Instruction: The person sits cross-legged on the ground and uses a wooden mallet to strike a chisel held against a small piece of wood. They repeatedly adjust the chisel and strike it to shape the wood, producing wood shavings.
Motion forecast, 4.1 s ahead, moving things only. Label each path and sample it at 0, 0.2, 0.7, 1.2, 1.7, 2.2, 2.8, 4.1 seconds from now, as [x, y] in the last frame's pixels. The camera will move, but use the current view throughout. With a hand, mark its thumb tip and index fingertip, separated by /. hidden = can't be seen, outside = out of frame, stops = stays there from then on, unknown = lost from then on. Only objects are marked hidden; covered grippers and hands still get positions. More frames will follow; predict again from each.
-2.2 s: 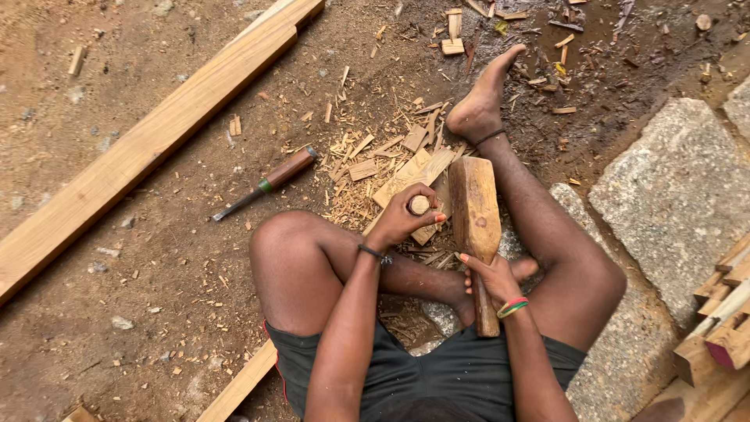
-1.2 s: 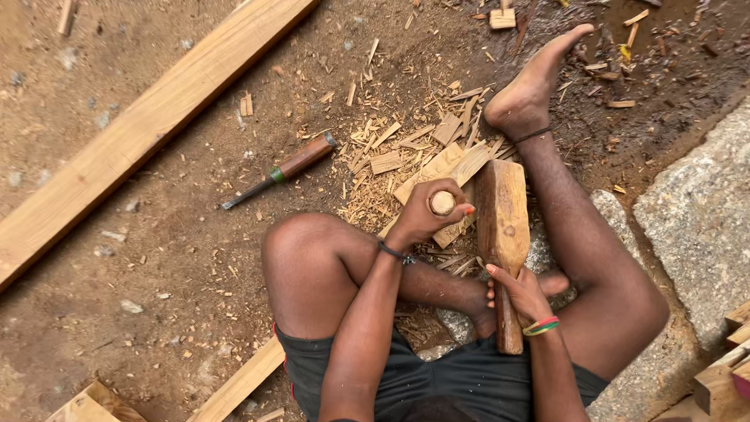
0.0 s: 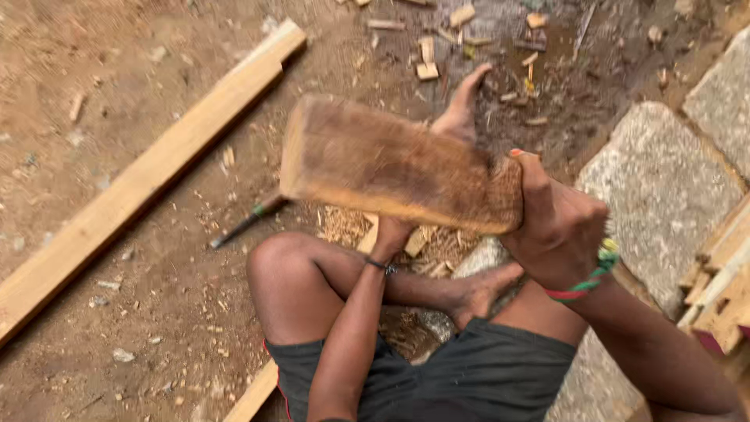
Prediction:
wooden mallet: [422, 173] [438, 205] [438, 201] [430, 189] [448, 183] [435, 197] [464, 220] [468, 222]
wide chisel with light wooden handle: hidden hidden hidden hidden [382, 217] [378, 212] [374, 206] [394, 202]
left hand: [420, 217]/[418, 213] [413, 211]/[410, 202] [411, 208]/[407, 201] [412, 216]/[403, 210] [400, 213]/[395, 206] [406, 210]/[399, 204] [394, 197]/[383, 196] [415, 193]/[411, 197]
right hand: [483, 208]/[526, 157] [491, 204]/[481, 172] [481, 217]/[499, 176] [488, 214]/[505, 183] [509, 229]/[542, 191] [478, 224]/[507, 189] [466, 275]/[496, 238] [463, 262]/[468, 255]

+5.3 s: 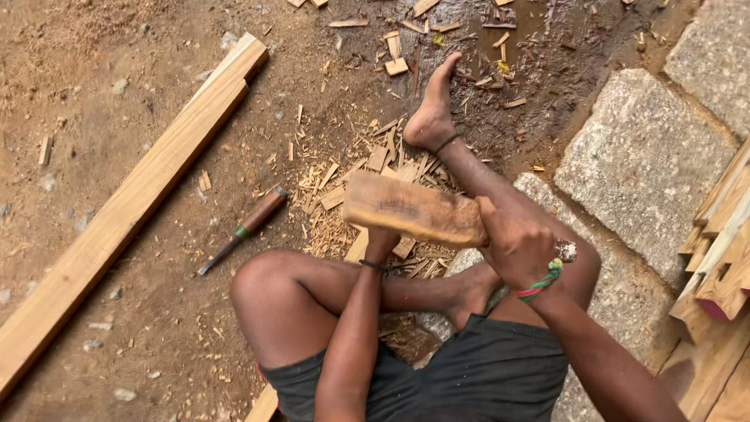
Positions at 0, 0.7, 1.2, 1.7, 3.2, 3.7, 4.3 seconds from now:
wooden mallet: [431, 215] [467, 220] [597, 264] [601, 262] [521, 271] [511, 284] [523, 280]
wide chisel with light wooden handle: hidden [390, 233] [335, 161] hidden [330, 196] stops
wooden beam with mortised end: [265, 404] [265, 404] [265, 404] [265, 404] [256, 358] outside outside
left hand: [411, 205]/[403, 199] [408, 229]/[402, 220] [358, 167]/[340, 160] [355, 164]/[339, 129] [267, 356]/[249, 356] [307, 388]/[300, 381] [277, 393]/[271, 374]
right hand: [480, 223]/[487, 189] [490, 273]/[519, 222] [562, 311]/[567, 315] [572, 308]/[585, 308] [538, 329]/[574, 287] [541, 333]/[570, 292] [542, 336]/[577, 297]

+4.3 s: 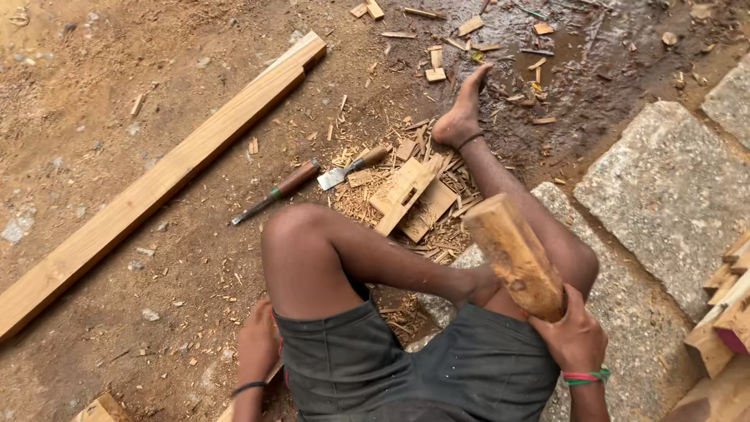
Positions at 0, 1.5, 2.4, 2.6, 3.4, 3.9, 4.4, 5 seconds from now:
wooden mallet: [519, 263] [554, 251] [552, 245] [557, 248] [551, 247] [555, 246] [568, 247] [720, 298]
narrow chisel with dark handle and green band: [277, 193] [333, 97] [462, 158] [426, 128] [457, 135] [479, 150] [470, 147] [465, 152]
left hand: [274, 323]/[272, 304] [358, 102]/[350, 84] [474, 176]/[471, 157] [451, 132]/[440, 123] [473, 156]/[478, 129] [485, 171]/[488, 150] [476, 173]/[484, 147] [472, 175]/[481, 149]
right hand: [528, 316]/[567, 285] [544, 294]/[578, 275] [543, 291]/[578, 272] [544, 293]/[577, 278] [544, 292]/[583, 273] [545, 292]/[588, 273] [550, 295]/[586, 279] [668, 266]/[748, 273]

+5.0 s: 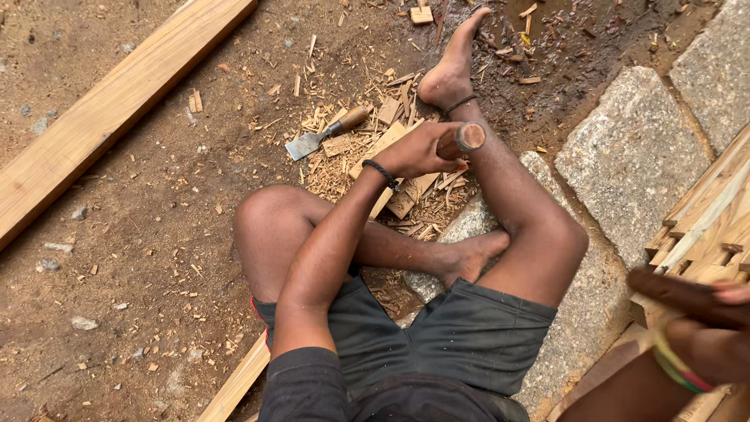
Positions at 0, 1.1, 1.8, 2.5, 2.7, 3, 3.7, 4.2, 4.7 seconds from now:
wooden mallet: [697, 299] hidden [660, 169] [522, 156] [569, 155] [497, 169] [587, 236] [569, 237] [583, 238]
narrow chisel with dark handle and green band: [456, 143] [444, 155] [446, 150] [441, 150] [447, 148] [431, 160] [412, 116] [429, 132] [412, 129]
left hand: [463, 169]/[472, 138] [455, 178]/[454, 154] [454, 176]/[459, 145] [454, 173]/[458, 146] [457, 174]/[461, 145] [453, 177]/[454, 144] [445, 145]/[428, 87] [455, 148]/[444, 121] [440, 158]/[436, 139]

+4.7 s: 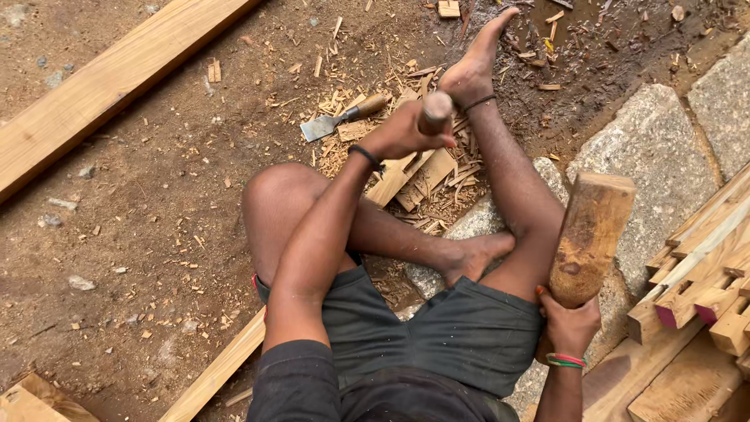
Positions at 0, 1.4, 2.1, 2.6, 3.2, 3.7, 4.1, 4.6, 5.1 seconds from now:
wooden mallet: [588, 249] [693, 286] [678, 230] [700, 198] [642, 138] [523, 145] [578, 150] [614, 170] [665, 224]
narrow chisel with dark handle and green band: [431, 121] [455, 162] [460, 139] [458, 143] [464, 140] [448, 144] [462, 140] [460, 152] [450, 147]
left hand: [457, 153]/[454, 134] [461, 178]/[467, 154] [464, 157]/[455, 139] [464, 158]/[457, 144] [471, 160]/[463, 143] [465, 156]/[462, 134] [468, 160]/[468, 135] [461, 172]/[462, 156] [464, 168]/[458, 154]
right hand: [540, 287]/[566, 283] [622, 247]/[654, 248] [610, 211]/[631, 208] [623, 223]/[649, 218] [579, 216]/[632, 200] [543, 209]/[591, 190] [559, 206]/[587, 198] [550, 232]/[586, 219] [569, 273]/[607, 262]

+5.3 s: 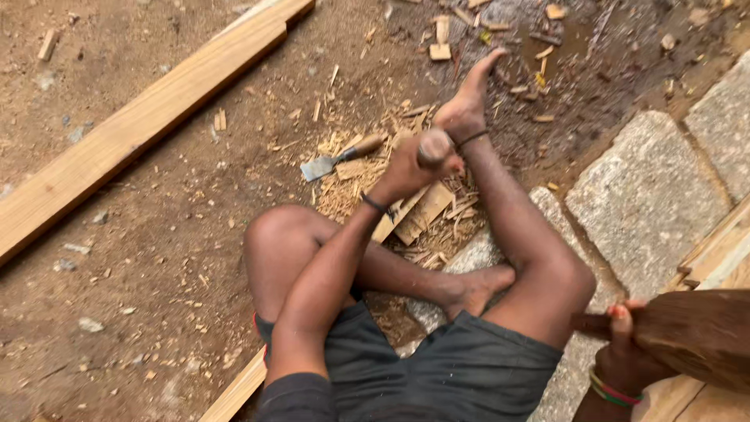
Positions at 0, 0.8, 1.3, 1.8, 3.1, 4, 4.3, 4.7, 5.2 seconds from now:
wooden mallet: [697, 334] [675, 308] [672, 306] [490, 183] [561, 175] [553, 284] [542, 281] [548, 282] [548, 280]
narrow chisel with dark handle and green band: [430, 154] [404, 144] [406, 146] hidden [438, 180] [386, 146] [391, 149] [414, 176] [419, 156]
left hand: [457, 168]/[445, 157] [431, 154]/[421, 149] [431, 153]/[420, 149] [447, 180]/[443, 159] [453, 202]/[451, 180] [418, 160]/[409, 150] [413, 159]/[400, 137] [417, 195]/[424, 171] [436, 172]/[433, 143]
right hand: [617, 307]/[687, 315] [574, 298]/[641, 290] [583, 297]/[651, 291] [530, 229]/[573, 186] [550, 247]/[626, 210] [520, 331]/[555, 314] [515, 328]/[535, 315] [519, 326]/[536, 317] [521, 322]/[539, 313]

